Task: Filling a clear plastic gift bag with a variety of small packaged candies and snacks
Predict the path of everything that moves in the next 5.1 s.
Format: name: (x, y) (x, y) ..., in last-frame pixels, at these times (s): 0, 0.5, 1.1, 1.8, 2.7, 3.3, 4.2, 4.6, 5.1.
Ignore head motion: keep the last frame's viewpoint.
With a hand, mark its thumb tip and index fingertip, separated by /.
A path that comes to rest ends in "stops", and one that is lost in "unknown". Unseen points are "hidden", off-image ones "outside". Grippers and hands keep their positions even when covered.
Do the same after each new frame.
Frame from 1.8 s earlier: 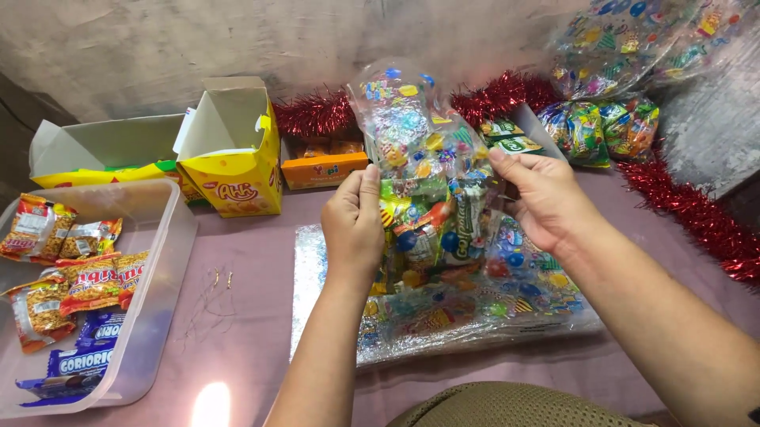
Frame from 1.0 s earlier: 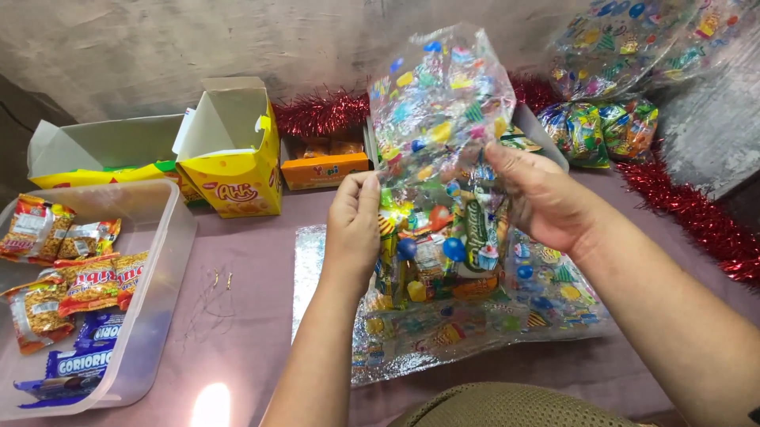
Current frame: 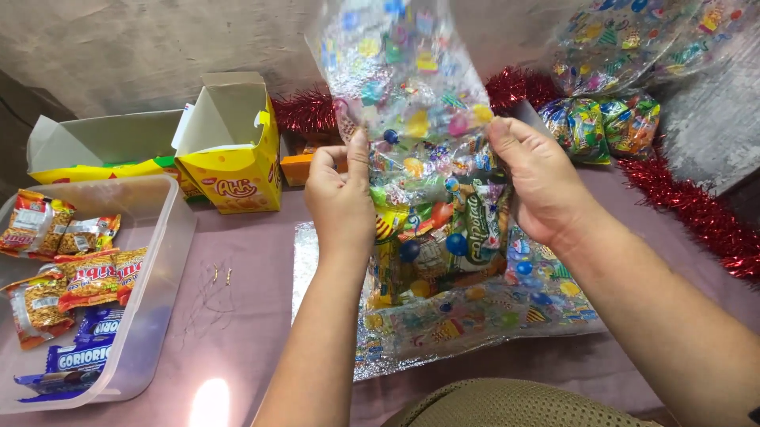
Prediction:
clear balloon-print gift bag filled with snacks: (427, 166) (428, 171) (433, 150) (451, 146) (445, 151) (446, 148) (436, 163) stops
left hand: (356, 139)/(360, 158) (365, 133)/(371, 143) (365, 120)/(368, 149) (379, 122)/(381, 138) (379, 112)/(380, 118) (410, 151)/(410, 163) (388, 167)/(400, 161) (394, 174)/(403, 171) (389, 173)/(398, 166)
right hand: (501, 118)/(480, 125) (517, 90)/(495, 106) (457, 169)/(452, 145) (476, 149)/(482, 121) (472, 157)/(473, 142) (485, 137)/(483, 121) (515, 117)/(516, 117) (532, 103)/(542, 113) (510, 131)/(517, 115)

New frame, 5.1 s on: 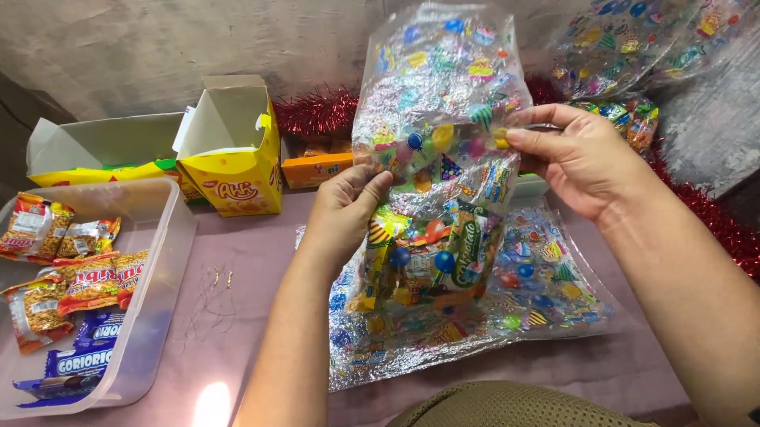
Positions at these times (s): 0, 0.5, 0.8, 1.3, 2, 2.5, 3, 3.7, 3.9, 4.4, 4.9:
clear balloon-print gift bag filled with snacks: (437, 166) (432, 157) (437, 156) (429, 154) (413, 156) (419, 157) (422, 167) (443, 172) (443, 145) stops
left hand: (390, 178)/(398, 171) (386, 160)/(397, 155) (394, 160)/(403, 154) (382, 160)/(393, 155) (355, 145)/(366, 143) (367, 150)/(377, 146) (357, 148)/(373, 143) (395, 140)/(418, 136) (381, 142)/(404, 139) (363, 141)/(379, 132) (423, 153)/(407, 143)
right hand: (510, 137)/(517, 121) (496, 142)/(499, 140) (493, 143)/(507, 146) (518, 116)/(509, 125) (479, 234)/(483, 236) (446, 236)/(416, 196) (520, 125)/(481, 140) (468, 165)/(462, 140) (503, 137)/(497, 113) (486, 142)/(478, 135) (493, 134)/(492, 114)

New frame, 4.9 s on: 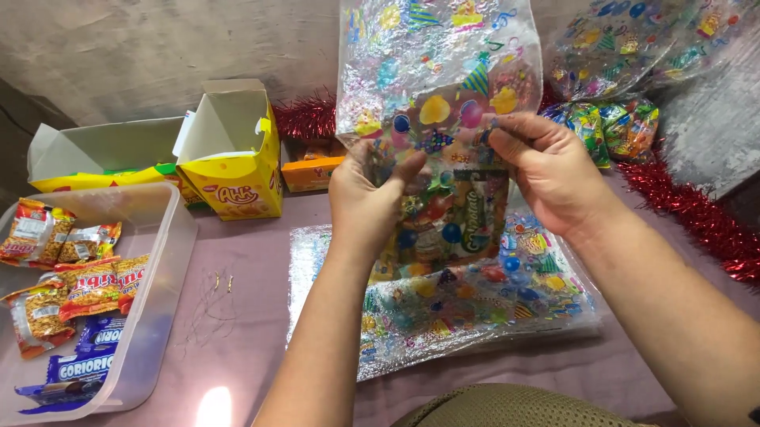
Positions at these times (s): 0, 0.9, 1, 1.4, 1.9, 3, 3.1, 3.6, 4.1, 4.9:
clear balloon-print gift bag filled with snacks: (439, 145) (414, 144) (414, 144) (418, 144) (414, 142) (428, 146) (428, 146) (427, 145) (427, 146) (437, 155)
left hand: (422, 158)/(405, 148) (427, 146)/(408, 151) (423, 150)/(406, 146) (429, 158)/(413, 147) (442, 149)/(422, 139) (462, 157)/(438, 161) (465, 156)/(447, 159) (452, 154)/(444, 146) (447, 164)/(435, 157) (446, 167)/(433, 155)
right hand: (492, 138)/(491, 119) (496, 127)/(504, 125) (490, 126)/(493, 122) (479, 137)/(481, 136) (472, 145)/(474, 137) (454, 172)/(460, 156) (457, 171)/(464, 157) (452, 165)/(460, 152) (458, 165)/(464, 159) (459, 163)/(462, 154)

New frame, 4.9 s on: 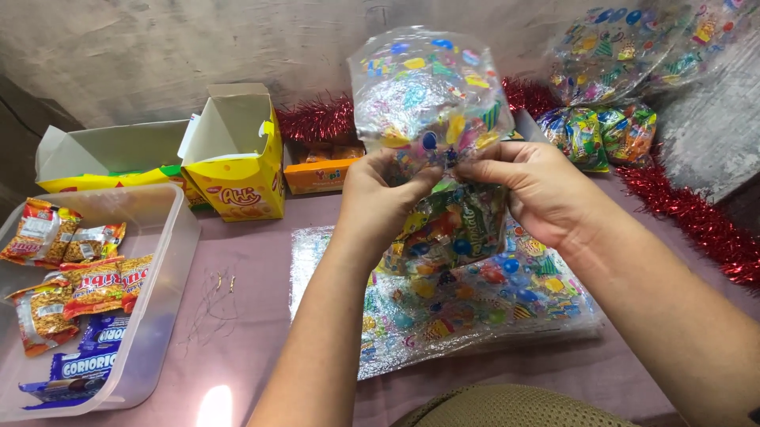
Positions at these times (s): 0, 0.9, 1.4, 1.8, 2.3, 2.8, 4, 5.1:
clear balloon-print gift bag filled with snacks: (437, 159) (436, 165) (438, 161) (442, 157) (453, 159) (456, 158) (465, 166) (441, 183)
left hand: (446, 171)/(433, 159) (436, 186)/(450, 190) (448, 178)/(453, 169) (445, 167)/(434, 174) (451, 166)/(451, 169) (440, 156)/(424, 159) (447, 186)/(445, 182) (487, 145)/(463, 155)
right hand: (459, 167)/(461, 158) (450, 181)/(456, 165) (452, 176)/(459, 158) (447, 174)/(455, 151) (446, 175)/(450, 149) (445, 180)/(447, 147) (451, 185)/(453, 139) (444, 159)/(437, 142)

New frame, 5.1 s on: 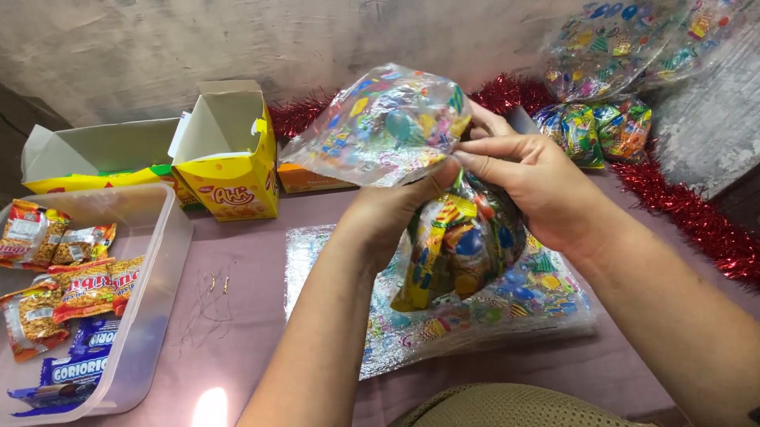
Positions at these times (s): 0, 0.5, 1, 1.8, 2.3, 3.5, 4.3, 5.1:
clear balloon-print gift bag filled with snacks: (437, 180) (415, 179) (394, 161) (403, 188) (415, 188) (424, 231) (426, 235) (428, 246)
left hand: (484, 140)/(460, 151) (435, 155)/(434, 147) (406, 153)/(402, 167) (432, 186)/(420, 198) (441, 163)/(436, 174) (403, 253)/(396, 237) (399, 257)/(396, 237) (399, 269)/(391, 252)
right hand: (440, 155)/(433, 138) (478, 207)/(446, 188) (423, 214)/(438, 190) (422, 240)/(443, 201) (438, 211)/(428, 167) (493, 133)/(510, 120) (529, 114)/(526, 117) (525, 155)/(504, 128)

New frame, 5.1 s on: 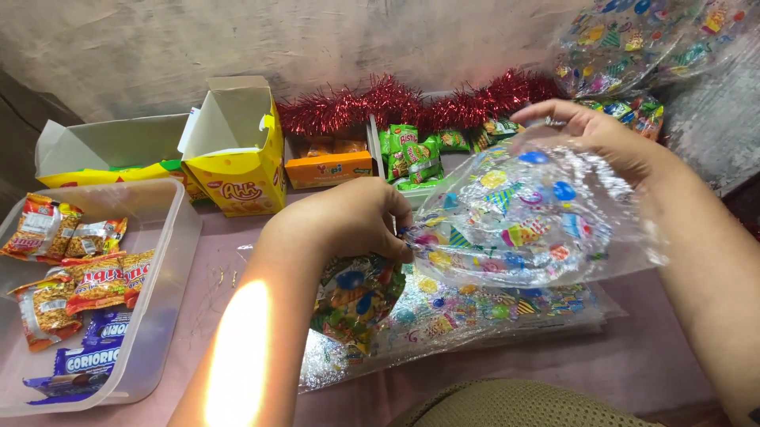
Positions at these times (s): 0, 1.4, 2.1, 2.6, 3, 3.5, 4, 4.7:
clear balloon-print gift bag filled with snacks: (435, 240) (400, 159) (415, 167) (424, 167) (432, 162) (425, 166) (420, 171) (438, 156)
left hand: (406, 262)/(398, 245) (405, 147)/(396, 172) (431, 144)/(437, 141) (440, 158)/(432, 158) (466, 156)/(456, 136) (470, 126)/(426, 128) (406, 89)/(391, 99) (471, 153)/(433, 158)
right hand: (534, 149)/(513, 122) (426, 223)/(422, 163) (424, 155)/(422, 143) (428, 181)/(427, 181) (429, 190)/(430, 184) (435, 182)/(430, 177) (427, 187)/(422, 182) (449, 163)/(448, 165)

